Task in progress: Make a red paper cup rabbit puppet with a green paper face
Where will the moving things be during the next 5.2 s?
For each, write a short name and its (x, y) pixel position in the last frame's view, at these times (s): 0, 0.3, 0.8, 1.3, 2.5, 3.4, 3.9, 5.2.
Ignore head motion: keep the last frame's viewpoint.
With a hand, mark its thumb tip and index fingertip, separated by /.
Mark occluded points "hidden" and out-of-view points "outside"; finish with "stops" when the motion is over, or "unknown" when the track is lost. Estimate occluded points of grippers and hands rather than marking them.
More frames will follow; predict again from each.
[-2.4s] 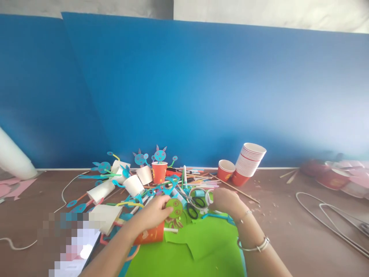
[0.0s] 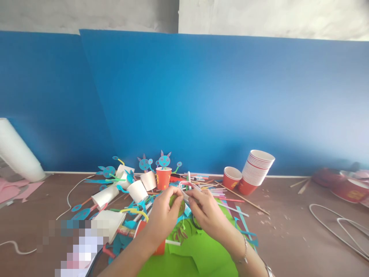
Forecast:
red paper cup with straw arms: (151, 240) (151, 240) (151, 240) (151, 240) (177, 200) (178, 237) (179, 238) (180, 246)
round green paper face: (178, 205) (178, 204) (166, 197) (174, 209) (172, 221) stops
thin white tape roll: (186, 190) (186, 190) (201, 207) (216, 203) stops
left hand: (181, 195)/(182, 200) (180, 196)/(182, 201) (171, 185)/(170, 189) (180, 198)/(181, 196) (168, 180)/(174, 185) (187, 212)/(183, 213) (186, 211)/(184, 212) (183, 208)/(182, 217)
right hand: (190, 198)/(185, 203) (189, 197)/(183, 204) (209, 197)/(203, 197) (189, 196)/(188, 200) (180, 215)/(197, 176) (185, 203)/(187, 211) (184, 203)/(186, 212) (186, 210)/(189, 211)

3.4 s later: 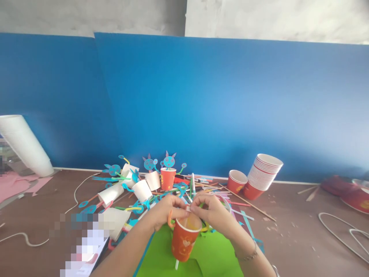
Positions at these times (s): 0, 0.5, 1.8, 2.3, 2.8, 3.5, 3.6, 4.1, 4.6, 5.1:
red paper cup with straw arms: (185, 239) (186, 239) (188, 248) (184, 212) (170, 200) (169, 200) (170, 200) (173, 199) (170, 208) (187, 208)
white and blue glue tube: hidden hidden hidden hidden (191, 208) (192, 190) (190, 191) (189, 193) (198, 194) hidden
left hand: (192, 214)/(188, 215) (191, 212)/(189, 214) (189, 210)/(187, 218) (183, 197)/(191, 195) (178, 205)/(174, 183) (175, 207)/(176, 192) (176, 207)/(176, 191) (174, 206)/(177, 191) (178, 211)/(178, 190) (183, 212)/(193, 196)
right hand: (190, 205)/(192, 213) (189, 205)/(191, 214) (192, 212)/(195, 213) (198, 187)/(197, 196) (192, 213)/(187, 207) (201, 193)/(195, 187) (199, 195)/(192, 188) (196, 198)/(190, 190) (205, 197)/(202, 192) (192, 197)/(189, 202)

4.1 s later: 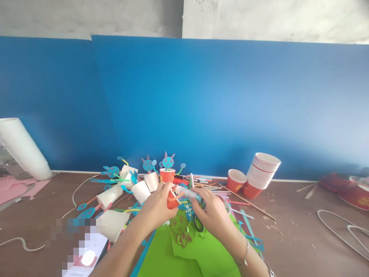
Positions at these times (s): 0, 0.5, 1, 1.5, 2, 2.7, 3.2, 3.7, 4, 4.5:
red paper cup with straw arms: (172, 200) (169, 208) (185, 208) (188, 211) (189, 212) (169, 204) (166, 196) (169, 202) (171, 207) (181, 220)
round green paper face: (179, 223) (179, 223) (179, 223) (179, 223) (179, 223) (179, 223) (179, 223) (178, 225) (199, 193) (199, 189)
white and blue glue tube: (188, 193) (198, 195) hidden hidden hidden (197, 198) (196, 198) (196, 198) hidden hidden
left hand: (174, 207)/(176, 192) (178, 211)/(177, 191) (183, 213)/(192, 196) (180, 216)/(192, 194) (185, 218)/(193, 197) (177, 210)/(177, 190) (173, 201)/(172, 183) (177, 205)/(176, 186) (179, 213)/(181, 188) (189, 226)/(189, 199)
right hand: (195, 198)/(189, 190) (204, 197)/(201, 192) (191, 197)/(188, 202) (192, 196)/(189, 204) (194, 198)/(192, 205) (205, 203)/(204, 212) (192, 210)/(191, 216) (185, 222)/(183, 221) (202, 193)/(201, 195) (201, 190)/(203, 190)

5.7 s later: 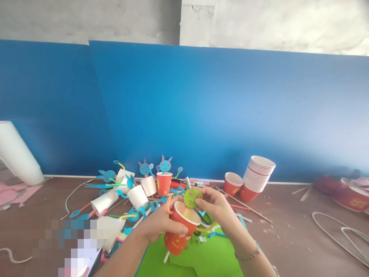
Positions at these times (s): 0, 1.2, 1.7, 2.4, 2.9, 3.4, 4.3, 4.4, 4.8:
red paper cup with straw arms: (181, 228) (189, 232) (190, 232) (189, 228) (173, 199) (172, 201) (177, 205) stops
round green paper face: (193, 198) (197, 198) (197, 198) (195, 194) (168, 172) (170, 180) (177, 186) (175, 184) (175, 179)
left hand: (186, 235)/(189, 208) (192, 240)/(192, 191) (197, 240)/(193, 190) (195, 231)/(193, 192) (175, 194)/(173, 177) (174, 193)/(175, 181) (180, 199)/(178, 181) stops
right hand: (193, 199)/(196, 199) (191, 207)/(186, 205) (189, 203)/(188, 202) (194, 195)/(189, 193) (176, 227)/(180, 237) (177, 243)/(178, 249) (185, 258)/(184, 262) (181, 249)/(182, 255) (178, 243)/(181, 250)

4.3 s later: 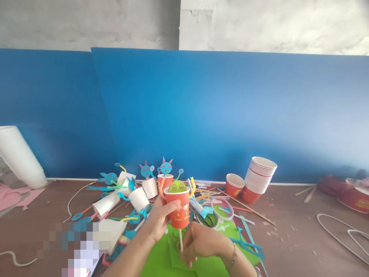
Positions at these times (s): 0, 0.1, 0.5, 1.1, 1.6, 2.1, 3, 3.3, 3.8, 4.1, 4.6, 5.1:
red paper cup with straw arms: (178, 207) (177, 205) (177, 205) (180, 210) (185, 218) (177, 205) (181, 208) (178, 205) (181, 207) (180, 216) (173, 227) (176, 240)
round green paper face: (178, 188) (176, 185) (176, 181) (181, 190) (188, 202) (175, 186) (174, 179) (170, 174) (176, 180) (174, 187) (175, 195) (179, 204)
left hand: (181, 201)/(179, 183) (180, 200)/(179, 183) (180, 199)/(179, 184) (185, 205)/(183, 187) (189, 224)/(188, 190) (179, 200)/(177, 182) (182, 204)/(179, 183) (179, 201)/(179, 183) (183, 204)/(181, 183) (173, 189)/(176, 186) (175, 193)/(174, 196) (179, 203)/(177, 204)
right hand: (187, 261)/(186, 266) (182, 253)/(184, 258) (180, 246)/(183, 253) (197, 196)/(194, 192) (199, 202)/(206, 212) (194, 245)/(192, 239) (189, 240)/(192, 247) (184, 230)/(185, 237) (183, 220)/(178, 207) (180, 231)/(176, 219) (183, 248)/(184, 240) (193, 236)/(190, 233)

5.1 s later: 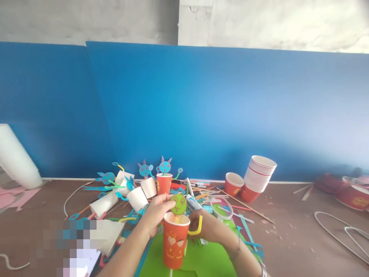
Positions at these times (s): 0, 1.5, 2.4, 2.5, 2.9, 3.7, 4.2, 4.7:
red paper cup with straw arms: (175, 241) (185, 261) (180, 258) (180, 259) (181, 258) (183, 255) stops
round green paper face: (178, 204) (190, 226) (185, 225) stops
green paper rabbit ear: hidden (190, 208) (184, 209) (185, 210) (185, 209) (179, 202) (179, 200) (187, 202)
left hand: (179, 202)/(176, 204) (190, 216)/(189, 219) (186, 214)/(181, 216) (186, 215)/(181, 216) (185, 212)/(181, 215) (177, 206)/(179, 209) (179, 204)/(179, 209) (186, 208)/(188, 213)
right hand: (192, 236)/(189, 233) (192, 213)/(188, 209) (216, 206)/(210, 205) (210, 204)/(205, 205) (198, 205)/(194, 200) (194, 212)/(188, 210) (201, 204)/(197, 198) (190, 205)/(187, 207)

